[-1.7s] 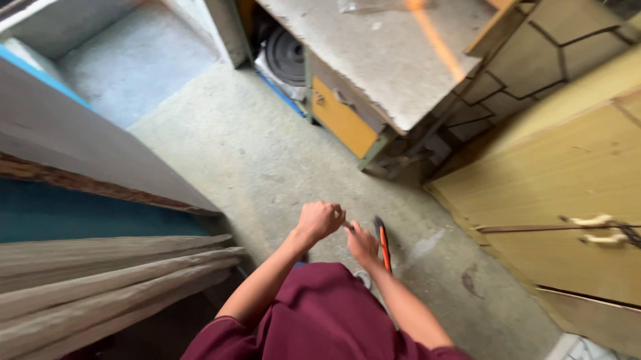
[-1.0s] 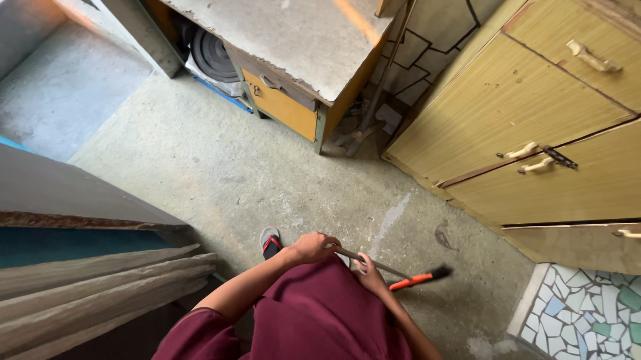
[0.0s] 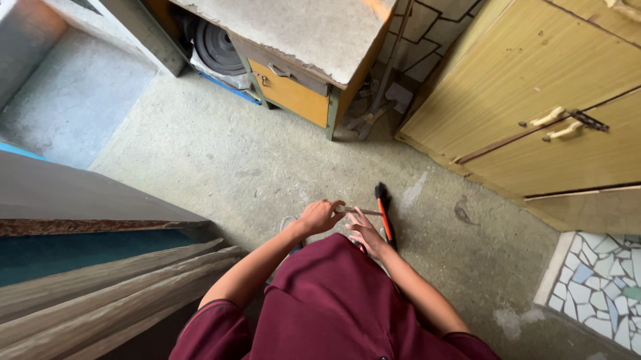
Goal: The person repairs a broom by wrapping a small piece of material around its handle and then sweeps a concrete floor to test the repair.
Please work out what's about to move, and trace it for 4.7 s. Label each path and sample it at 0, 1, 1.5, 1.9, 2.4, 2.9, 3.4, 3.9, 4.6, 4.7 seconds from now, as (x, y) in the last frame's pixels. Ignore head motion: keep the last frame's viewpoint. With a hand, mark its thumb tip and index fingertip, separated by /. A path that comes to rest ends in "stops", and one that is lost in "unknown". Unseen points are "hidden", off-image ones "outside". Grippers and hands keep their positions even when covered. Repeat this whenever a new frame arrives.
broom with orange head and black bristles: (372, 212) (329, 198) (393, 227) (407, 234) (344, 183) (412, 219) (412, 224) (321, 194) (425, 242) (435, 249)
left hand: (344, 214)/(343, 204) (316, 215)/(315, 204) (337, 220)/(340, 211) (355, 225)/(361, 217) (319, 202)/(318, 191) (369, 221)/(367, 209) (363, 225)/(364, 215) (288, 222)/(282, 214) (363, 219)/(361, 209) (373, 225)/(373, 215)
right hand: (349, 226)/(355, 208) (320, 217)/(318, 204) (353, 223)/(356, 217) (365, 226)/(371, 221) (323, 199)/(324, 192) (377, 219)/(379, 213) (374, 224)/(377, 219) (298, 213)/(298, 206) (376, 226)/(381, 223) (388, 232)/(394, 231)

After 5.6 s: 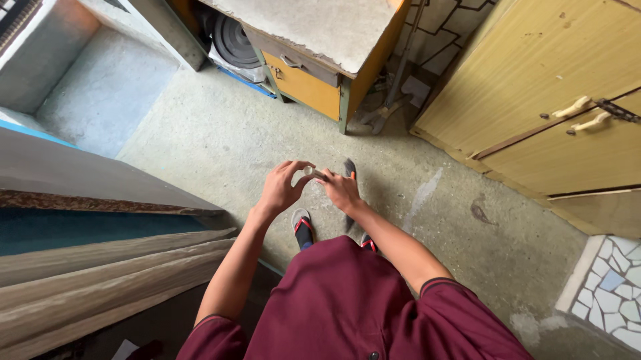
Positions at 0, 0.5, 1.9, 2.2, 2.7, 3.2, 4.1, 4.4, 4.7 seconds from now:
broom with orange head and black bristles: (350, 174) (397, 223) (414, 211) (392, 204) (327, 164) (401, 199) (452, 228) (451, 229) (437, 226)
left hand: (311, 178)/(310, 165) (331, 198)/(331, 190) (358, 191)/(361, 180) (343, 194)/(347, 184) (300, 174)/(299, 162) (346, 185)/(348, 174) (422, 222)/(422, 213) (412, 219)/(410, 211) (391, 212)/(388, 205)
right hand: (318, 179)/(326, 175) (349, 207)/(358, 204) (373, 198)/(379, 197) (356, 199)/(361, 195) (311, 180)/(314, 176) (360, 192)/(367, 191) (420, 222)/(424, 222) (415, 222)/(419, 218) (399, 217)/(401, 214)

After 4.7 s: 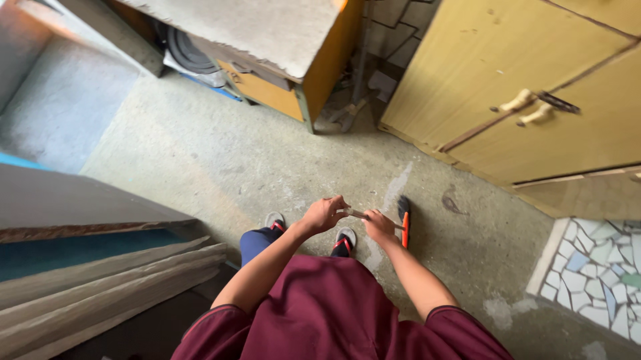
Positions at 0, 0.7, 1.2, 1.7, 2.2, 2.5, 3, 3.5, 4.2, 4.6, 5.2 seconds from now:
broom with orange head and black bristles: (396, 225) (353, 206) (418, 215) (444, 238) (388, 227) (346, 223) (364, 239) (459, 261) (511, 287) (481, 275) (400, 245)
left hand: (347, 214)/(344, 207) (314, 181)/(305, 171) (350, 214)/(352, 215) (397, 270)/(400, 261) (337, 241)/(331, 243) (297, 237)/(292, 242) (300, 254)/(302, 252) (391, 255)/(391, 249) (454, 270)/(446, 270) (420, 257)/(407, 253) (347, 242)/(352, 238)
right hand: (361, 218)/(364, 214) (312, 201)/(313, 196) (376, 217)/(377, 216) (423, 238)/(420, 243) (346, 228)/(346, 229) (304, 227)/(304, 229) (317, 235)/(313, 236) (418, 246)/(430, 249) (478, 270)/(485, 283) (436, 250)/(450, 269) (363, 227)/(375, 239)

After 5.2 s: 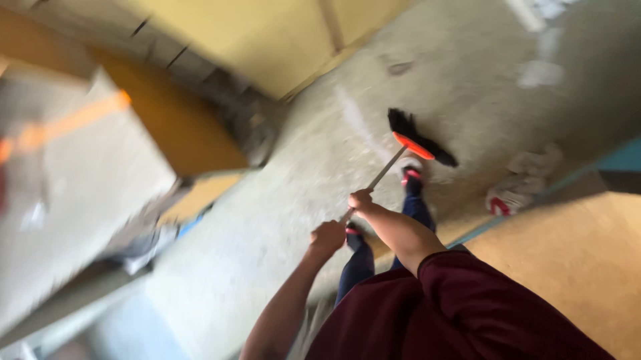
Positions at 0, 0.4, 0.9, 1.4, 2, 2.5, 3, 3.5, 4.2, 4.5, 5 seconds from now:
broom with orange head and black bristles: (384, 171) (317, 198) (421, 130) (574, 54) (461, 99) (406, 169) (450, 168) (523, 109) (616, 14) (578, 29) (532, 63)
left hand: (339, 230)/(343, 219) (297, 265)/(294, 266) (369, 195)/(363, 209) (508, 101)/(506, 107) (409, 155)/(404, 159) (373, 222)/(368, 229) (402, 215)/(399, 217) (450, 162)/(447, 160) (558, 63)/(548, 64) (510, 81)/(510, 89) (477, 112)/(467, 127)
right hand: (349, 194)/(370, 186) (303, 227)/(316, 217) (385, 163)/(403, 152) (527, 73)/(542, 73) (420, 127)/(444, 121) (373, 191)/(395, 187) (407, 185)/(410, 188) (466, 136)/(475, 131) (553, 45)/(552, 47) (508, 69)/(510, 75) (478, 95)/(487, 104)

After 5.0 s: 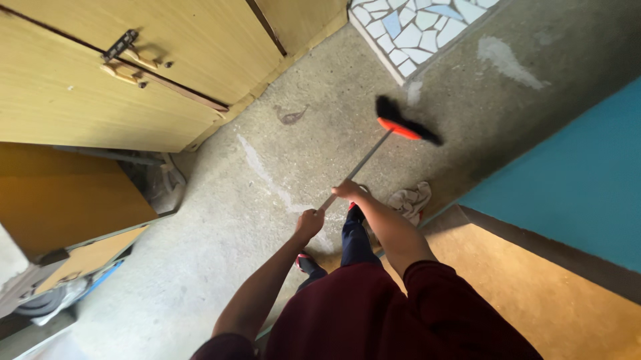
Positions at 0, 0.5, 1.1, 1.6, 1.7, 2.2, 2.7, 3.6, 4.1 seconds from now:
broom with orange head and black bristles: (365, 160) (291, 232) (297, 210) (394, 139) (409, 135) (383, 162) (307, 212) (288, 229) (345, 154)
left hand: (322, 208)/(320, 218) (259, 269)/(259, 275) (260, 275)/(262, 278) (345, 189)/(340, 189) (363, 179)/(357, 183) (336, 225)/(331, 230) (280, 256)/(276, 264) (259, 274)/(249, 266) (326, 188)/(314, 189)
right hand: (329, 187)/(338, 192) (264, 256)/(272, 250) (269, 245)/(277, 242) (352, 162)/(356, 161) (368, 154)/(374, 149) (345, 194)/(351, 189) (287, 234)/(292, 227) (292, 244)/(284, 229) (340, 172)/(339, 160)

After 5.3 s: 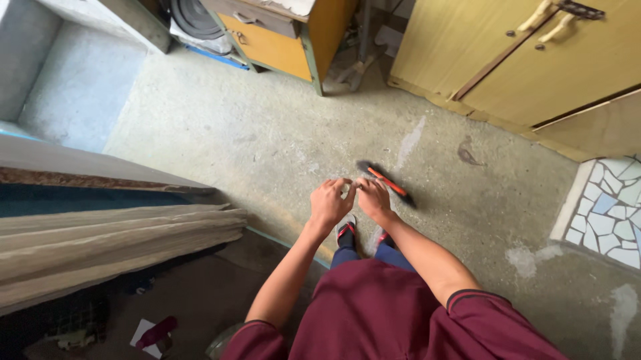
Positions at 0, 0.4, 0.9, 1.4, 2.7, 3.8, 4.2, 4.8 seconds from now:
broom with orange head and black bristles: (377, 177) (419, 203) (437, 204) (355, 183) (382, 193) (444, 212) (386, 189) (424, 191)
left hand: (355, 185)/(350, 184) (357, 173)/(345, 182) (396, 195)/(381, 204) (346, 200)/(338, 215) (354, 200)/(343, 216) (399, 202)/(387, 212) (358, 195)/(351, 212) (360, 185)/(355, 197)
right hand: (359, 186)/(359, 182) (379, 190)/(377, 184) (403, 203)/(400, 197) (345, 197)/(340, 194) (356, 203)/(354, 196) (409, 210)/(407, 205) (362, 197)/(360, 192) (386, 196)/(384, 190)

